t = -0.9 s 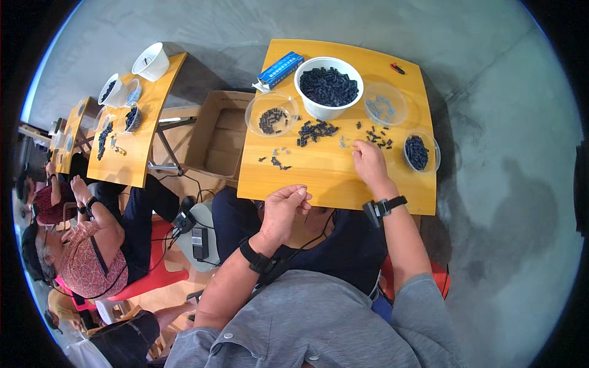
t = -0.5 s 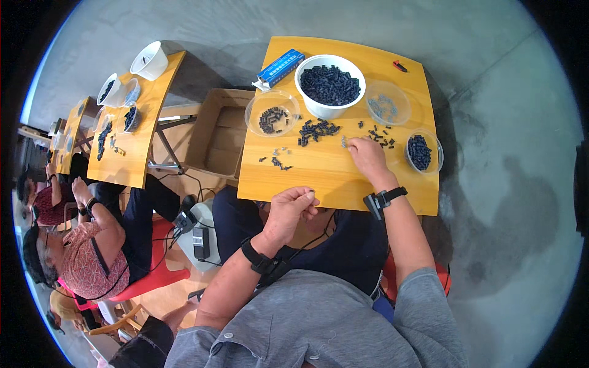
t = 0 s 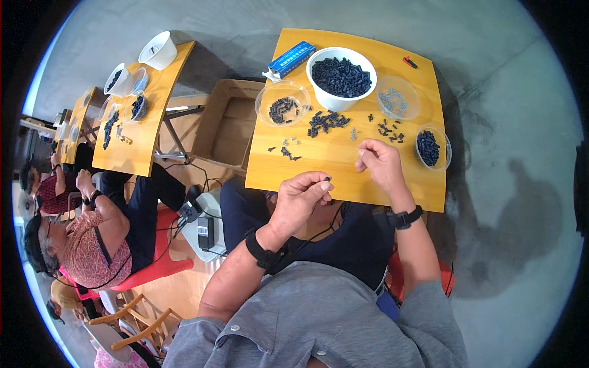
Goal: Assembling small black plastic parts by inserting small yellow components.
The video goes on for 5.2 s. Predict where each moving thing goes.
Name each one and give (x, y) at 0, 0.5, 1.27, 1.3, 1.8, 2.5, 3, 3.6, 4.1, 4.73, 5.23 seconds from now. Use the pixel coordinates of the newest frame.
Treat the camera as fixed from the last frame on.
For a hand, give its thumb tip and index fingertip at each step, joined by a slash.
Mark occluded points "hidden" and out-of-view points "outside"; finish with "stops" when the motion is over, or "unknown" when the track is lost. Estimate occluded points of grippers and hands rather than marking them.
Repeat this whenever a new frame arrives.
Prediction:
small black plastic part: (329, 178) (329, 184) (330, 190) (330, 188) (328, 192) (332, 195) (321, 199) (318, 194) (318, 201) (307, 187) (307, 181)
tiny pale gray insert: (358, 150) (335, 183) (331, 191) (330, 189) (329, 194) (333, 197) hidden hidden hidden hidden hidden
left hand: (326, 185)/(329, 180) (327, 191)/(331, 185) (329, 193)/(332, 191) (329, 192)/(331, 190) (326, 195)/(332, 194) (331, 200)/(335, 197) (323, 200)/(327, 200) (317, 196)/(320, 197) (316, 203)/(320, 205) (305, 191)/(308, 191) (306, 184)/(309, 186)
right hand: (363, 152)/(359, 151) (342, 183)/(338, 183) (337, 188)/(333, 189) (336, 189)/(333, 190) (337, 193)/(334, 192) (341, 200)/(340, 197) (329, 202)/(325, 199) (338, 144)/(340, 143) (324, 134)/(330, 135) (331, 136)/(334, 136) (333, 144)/(337, 144)

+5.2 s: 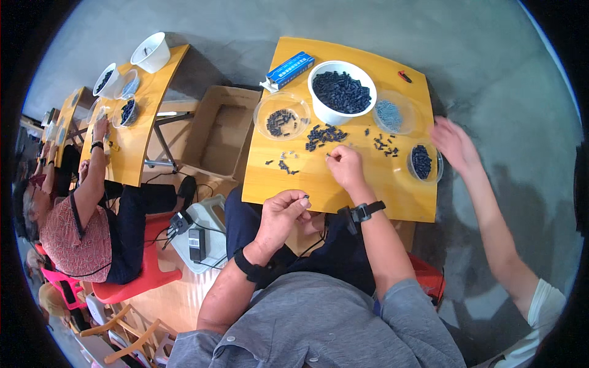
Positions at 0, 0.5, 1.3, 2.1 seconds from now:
small black plastic part: (306, 197) (308, 199) (322, 168) (323, 166)
small black plastic peg: (329, 155) (326, 161) (324, 167) (326, 166)
left hand: (305, 200)/(308, 201) (306, 201)/(309, 201) (320, 171)/(328, 169) (320, 168)/(328, 165)
right hand: (328, 157)/(332, 158) (327, 163)/(332, 163) stops

